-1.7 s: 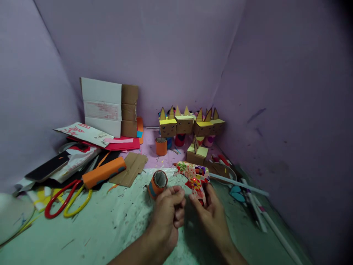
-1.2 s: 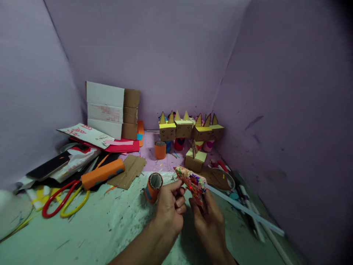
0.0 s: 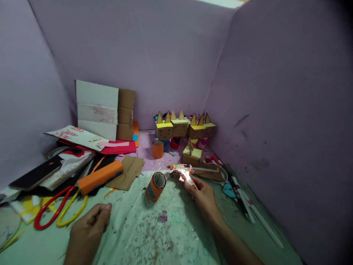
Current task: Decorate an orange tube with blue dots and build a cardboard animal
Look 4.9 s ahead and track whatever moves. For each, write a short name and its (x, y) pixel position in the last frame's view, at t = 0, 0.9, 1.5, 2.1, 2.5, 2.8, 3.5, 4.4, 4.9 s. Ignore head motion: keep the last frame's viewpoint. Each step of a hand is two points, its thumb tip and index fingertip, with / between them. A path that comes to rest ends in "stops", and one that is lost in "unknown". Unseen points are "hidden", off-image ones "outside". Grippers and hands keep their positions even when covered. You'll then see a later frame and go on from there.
orange cardboard tube with blue decoration: (156, 187) (156, 186) (156, 189) (153, 195) (154, 198) (149, 202) (150, 206) (151, 201) (153, 201)
colorful patterned hot glue gun: (184, 174) (178, 181) stops
left hand: (114, 207)/(107, 220) (120, 184)/(118, 179) (132, 197)/(129, 194) (128, 194)/(123, 203) (133, 200)/(137, 200) (149, 210)/(151, 187) (152, 214)/(151, 194) (160, 211)/(158, 193) (158, 218)/(158, 196)
right hand: (186, 182)/(183, 179) (154, 195)/(160, 165) (153, 196)/(159, 173) (149, 202)/(156, 176) (147, 205)/(153, 180) (146, 209)/(145, 189) (153, 221)/(152, 209) (151, 211)/(152, 186) (188, 157)/(193, 146)

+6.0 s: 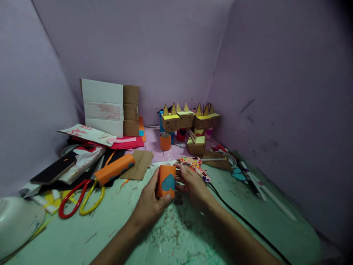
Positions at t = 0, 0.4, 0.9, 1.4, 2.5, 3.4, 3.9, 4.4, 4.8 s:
orange cardboard tube with blue decoration: (167, 182) (168, 189) (171, 187) (168, 187) (158, 180) stops
colorful patterned hot glue gun: (194, 165) (194, 165) (194, 165) (194, 165) (204, 157) (191, 182) stops
left hand: (171, 193)/(161, 167) (167, 194)/(165, 172) (176, 200)/(175, 182) (175, 197)/(173, 186) (162, 192)/(162, 175) (157, 188)/(159, 174) stops
right hand: (180, 164)/(172, 166) (171, 204)/(163, 175) (175, 204)/(167, 183) (188, 175)/(189, 163) (204, 167)/(194, 168) (193, 195)/(189, 196) unknown

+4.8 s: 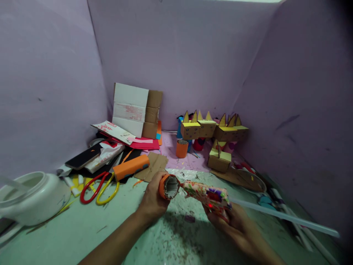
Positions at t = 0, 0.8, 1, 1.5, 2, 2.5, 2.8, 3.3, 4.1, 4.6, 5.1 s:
orange cardboard tube with blue decoration: (169, 187) (172, 191) (173, 193) (173, 193) (173, 193) (173, 194) (173, 193) (173, 192) (173, 192) (173, 193) (168, 183)
colorful patterned hot glue gun: (209, 197) (211, 197) (211, 197) (211, 199) (209, 200) (208, 201) (208, 201) (207, 202) (206, 206) (206, 205) (224, 188)
left hand: (170, 193)/(172, 181) (171, 196)/(175, 187) (171, 197)/(176, 187) (172, 198)/(176, 187) (172, 197)/(176, 188) (172, 197)/(175, 188) (171, 198)/(175, 188) (171, 196)/(175, 187) (171, 196)/(175, 187) (171, 196)/(176, 187) (173, 197)/(171, 176)
right hand: (208, 212)/(211, 222) (207, 211)/(213, 221) (208, 211)/(212, 222) (207, 213)/(205, 219) (206, 213)/(200, 216) (204, 215)/(203, 220) (206, 215)/(204, 221) (206, 217)/(200, 215) (206, 221)/(198, 209) (206, 219)/(205, 224) (218, 203)/(210, 204)

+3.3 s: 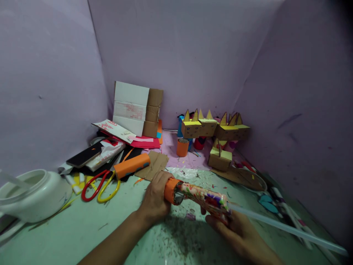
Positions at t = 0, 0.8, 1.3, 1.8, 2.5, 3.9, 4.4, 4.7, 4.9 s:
orange cardboard tube with blue decoration: (173, 191) (173, 191) (174, 191) (169, 182) (177, 184) stops
colorful patterned hot glue gun: (208, 200) (207, 204) (207, 203) (224, 186) hidden (214, 191) stops
left hand: (171, 194)/(176, 185) (171, 194)/(176, 186) (171, 194)/(176, 185) (174, 195)/(172, 174) (179, 199)/(178, 179) (177, 190)/(175, 176) stops
right hand: (206, 215)/(200, 213) (207, 219)/(198, 207) (207, 217)/(205, 222) (218, 201)/(211, 202) unknown

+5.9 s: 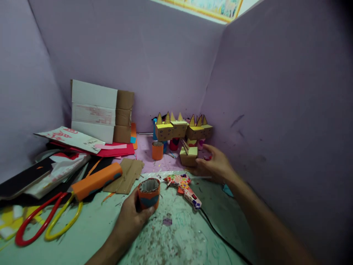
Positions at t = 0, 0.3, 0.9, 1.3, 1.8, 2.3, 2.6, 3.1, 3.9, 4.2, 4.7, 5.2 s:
orange cardboard tube with blue decoration: (149, 195) (149, 195) (151, 204) (154, 227) (154, 227) (154, 227) (154, 227) (154, 227) (154, 227) (154, 227) (156, 206) (171, 230)
cardboard animal head with pointed ears: (189, 155) (188, 162) (185, 179) (184, 174) (141, 176) (137, 178) (127, 180) (123, 181) (122, 178) (154, 175) (215, 176) (198, 182)
left hand: (155, 206)/(151, 191) (155, 205)/(152, 190) (161, 217)/(157, 188) (155, 215)/(144, 178) (141, 197)/(127, 164) (130, 192)/(129, 167) (120, 192)/(107, 164) (128, 197)/(97, 159) (127, 195)/(100, 165) outside/(129, 186) (153, 214)/(146, 180) (161, 236)/(170, 182)

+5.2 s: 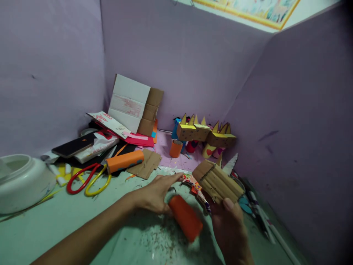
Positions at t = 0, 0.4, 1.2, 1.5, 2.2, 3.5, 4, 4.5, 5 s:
orange cardboard tube with blue decoration: (185, 217) (192, 226) (170, 188) (171, 190) (170, 189) (175, 192) (176, 189) (172, 193) (171, 197)
cardboard animal head with pointed ears: (218, 183) (222, 183) (220, 187) (217, 184) (211, 186) (200, 168) (192, 166) (187, 175) (185, 180)
left hand: (174, 220)/(188, 177) (180, 238)/(192, 218) (177, 209)/(175, 185) (178, 209)/(176, 185) (174, 205)/(175, 185) (185, 214)/(178, 188) (183, 208)/(181, 184) (181, 212)/(182, 188) (181, 214)/(186, 192)
right hand: (224, 194)/(219, 178) (228, 193)/(221, 180) (237, 199)/(226, 189) (233, 195)/(221, 184) (205, 202)/(227, 184) (204, 175)/(210, 168) (191, 174)/(201, 163) (185, 187)/(200, 163) (181, 197)/(195, 167)

